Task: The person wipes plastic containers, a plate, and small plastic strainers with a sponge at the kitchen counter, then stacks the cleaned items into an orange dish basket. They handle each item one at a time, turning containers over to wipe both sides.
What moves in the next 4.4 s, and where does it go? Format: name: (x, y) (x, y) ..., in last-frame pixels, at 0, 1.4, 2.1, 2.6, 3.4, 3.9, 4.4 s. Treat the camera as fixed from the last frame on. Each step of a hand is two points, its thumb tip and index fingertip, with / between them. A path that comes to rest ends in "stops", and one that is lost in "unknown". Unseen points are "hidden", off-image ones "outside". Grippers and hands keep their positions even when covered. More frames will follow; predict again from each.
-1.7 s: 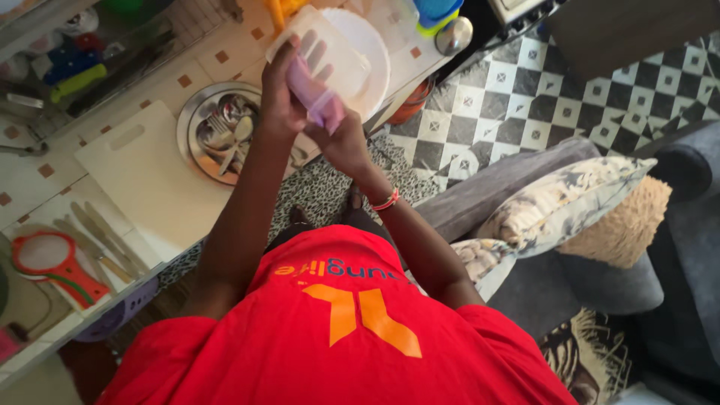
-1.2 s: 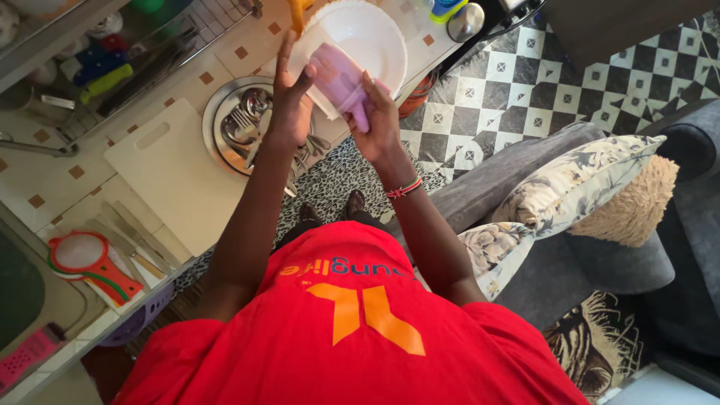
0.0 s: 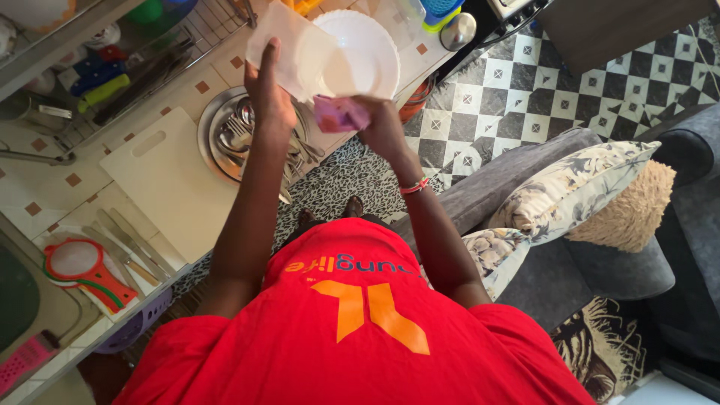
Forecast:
pink-purple wiping cloth: (340, 114) (375, 111) outside outside outside outside outside
clear plastic container: (290, 51) (354, 75) outside outside outside outside hidden
left hand: (272, 44)/(264, 30) (359, 99)/(341, 38) outside outside outside outside outside
right hand: (347, 116)/(336, 99) (368, 93)/(378, 66) outside outside outside outside outside

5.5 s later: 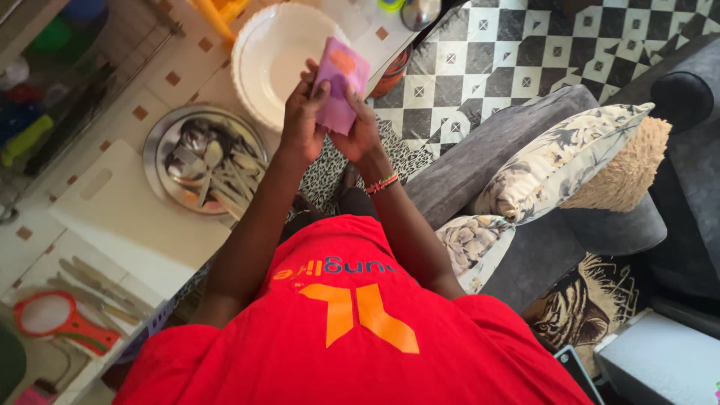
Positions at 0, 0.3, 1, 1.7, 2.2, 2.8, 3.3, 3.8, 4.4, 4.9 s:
pink-purple wiping cloth: (340, 84) (388, 79) (390, 60) (305, 55) (297, 121) (289, 82) (301, 67) (289, 74) (327, 78) (345, 98)
clear plastic container: (353, 15) (353, 15) outside (303, 34) (274, 83) (299, 49) (297, 48) (291, 38) (271, 38) (250, 26)
left hand: (324, 85)/(325, 69) (353, 77)/(348, 61) (360, 27)/outside (263, 14)/(278, 8) (221, 74)/(255, 46) (272, 63)/(273, 33) (242, 56)/(276, 41) (267, 58)/(266, 23) (251, 71)/(252, 25) (275, 69)/(226, 18)
right hand: (353, 86)/(327, 64) (404, 69)/(390, 53) (392, 58)/(393, 47) (323, 88)/(319, 60) (330, 104)/(298, 95) (288, 108)/(290, 78) (309, 116)/(281, 72) (305, 110)/(281, 78) (347, 87)/(326, 48) (355, 64)/(330, 49)

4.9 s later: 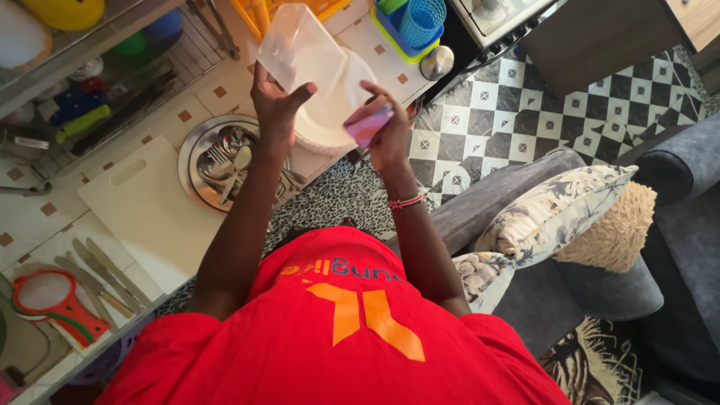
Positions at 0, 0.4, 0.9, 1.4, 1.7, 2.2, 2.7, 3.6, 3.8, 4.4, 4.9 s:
pink-purple wiping cloth: (369, 121) (322, 146) (332, 75) (315, 23) (310, 12) (307, 15) (310, 36) (278, 130) (248, 160) (190, 271) (143, 328)
clear plastic container: (300, 53) (301, 54) outside outside outside outside outside hidden hidden hidden hidden
left hand: (316, 87)/(281, 45) (328, 91)/(275, 44) (327, 38)/outside outside outside outside (301, 41)/(280, 37) (266, 137)/(235, 129) (241, 166)/(228, 162) (175, 291)/(166, 286) (148, 351)/(133, 351)
right hand: (381, 93)/(362, 80) (318, 115)/(329, 75) (328, 40)/outside outside outside outside outside (281, 115)/(274, 112) (249, 145)/(236, 136) (160, 263)/(147, 262) (95, 324)/(87, 331)

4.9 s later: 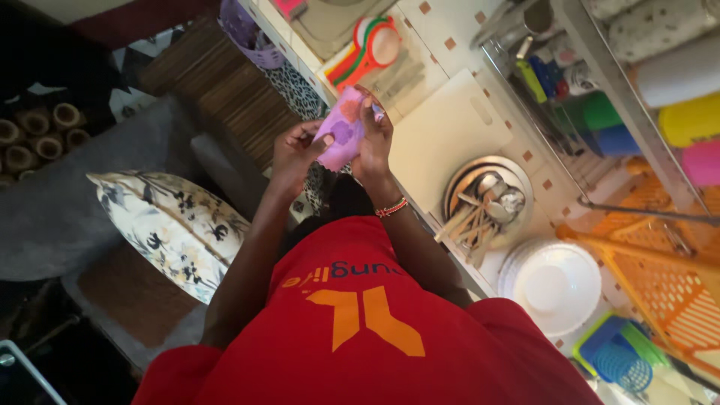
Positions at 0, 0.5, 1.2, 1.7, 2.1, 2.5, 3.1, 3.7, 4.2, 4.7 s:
pink-purple wiping cloth: (343, 128) (331, 48) (366, 19) (380, 96) (398, 119) (411, 122) (414, 128) stops
small red plastic strainer: (379, 49) (379, 49) (379, 49) (379, 49) (379, 49) (379, 49) (376, 65) (399, 106) (445, 221) (506, 295)
left hand: (329, 139)/(327, 124) (315, 58)/(313, 47) (347, 8)/outside (366, 82)/(377, 76) (374, 100)/(387, 94) (362, 59)/(367, 53) (347, 80)/(356, 79) (401, 96)/(402, 107) (445, 202)/(442, 210) (470, 282)/(475, 283)
right hand: (370, 104)/(355, 90) (361, 23)/(348, 15) (395, 41)/(400, 38) (380, 103)/(396, 109) (399, 126)/(417, 133) (418, 132)/(446, 133) (354, 94)/(371, 96) (369, 130)/(383, 135) (408, 230)/(414, 231) (453, 292)/(463, 293)

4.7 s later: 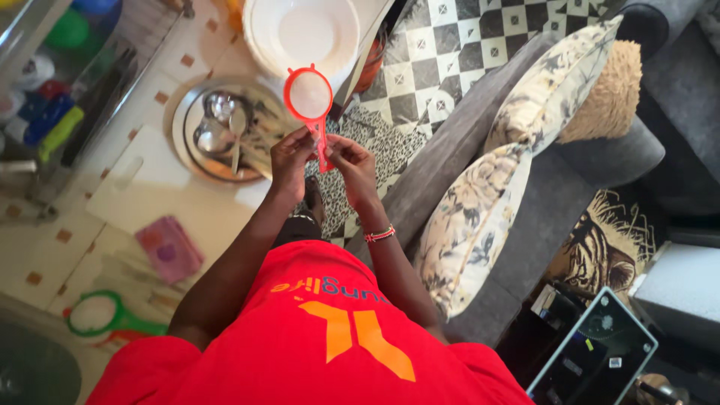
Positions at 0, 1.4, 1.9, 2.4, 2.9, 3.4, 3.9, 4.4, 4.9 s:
small red plastic strainer: (311, 104) outside outside outside outside outside outside outside outside
left hand: (314, 134)/(314, 124) outside outside outside outside outside outside outside outside
right hand: (329, 149)/(328, 136) outside outside outside outside outside outside outside outside

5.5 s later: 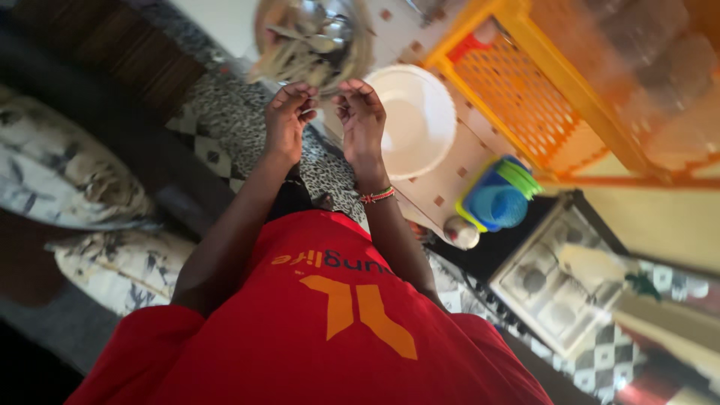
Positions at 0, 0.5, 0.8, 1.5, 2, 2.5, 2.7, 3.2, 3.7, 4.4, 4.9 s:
small green plastic strainer: hidden hidden hidden outside outside outside outside outside (347, 131) (455, 178) (488, 100)
left hand: (301, 93)/(304, 87) (157, 64)/(156, 58) (97, 46)/(95, 38) outside outside outside outside outside (305, 121)/(320, 122) (403, 175)/(419, 176) (439, 123)/(447, 115)
right hand: (355, 93)/(354, 84) (210, 39)/(207, 27) (160, 1)/outside outside outside outside outside outside/(236, 1) (314, 136)/(326, 140) (401, 182)/(422, 187) (438, 132)/(453, 124)

